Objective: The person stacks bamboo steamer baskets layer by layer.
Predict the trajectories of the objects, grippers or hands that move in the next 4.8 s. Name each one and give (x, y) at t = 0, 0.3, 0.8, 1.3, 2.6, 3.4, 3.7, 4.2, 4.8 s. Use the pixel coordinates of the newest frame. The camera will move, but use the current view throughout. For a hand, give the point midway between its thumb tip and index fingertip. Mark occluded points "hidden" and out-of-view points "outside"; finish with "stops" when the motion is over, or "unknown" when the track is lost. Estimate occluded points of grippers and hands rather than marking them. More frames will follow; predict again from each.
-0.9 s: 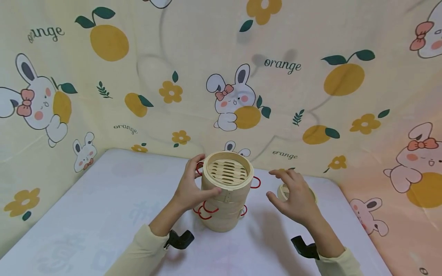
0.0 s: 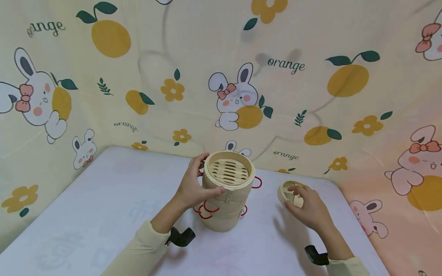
round bamboo steamer lid: (296, 195) (296, 195) (296, 195) (296, 195) (297, 195) (297, 193) (296, 189) (293, 179) (291, 168)
right hand: (291, 196) (294, 201) (297, 207) (297, 209) (295, 205) (298, 200) (298, 196) (296, 188) (294, 180)

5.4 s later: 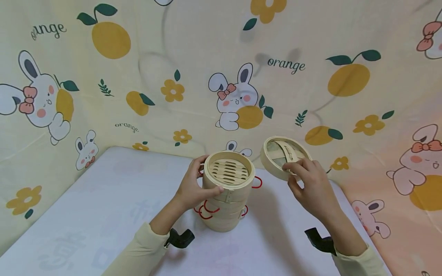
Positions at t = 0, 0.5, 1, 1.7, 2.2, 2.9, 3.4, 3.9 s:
round bamboo steamer lid: (285, 158) (267, 152) (242, 156) (233, 162) stops
right hand: (291, 174) (276, 171) (255, 175) (246, 178) (244, 180) (242, 180) (241, 182) (240, 182)

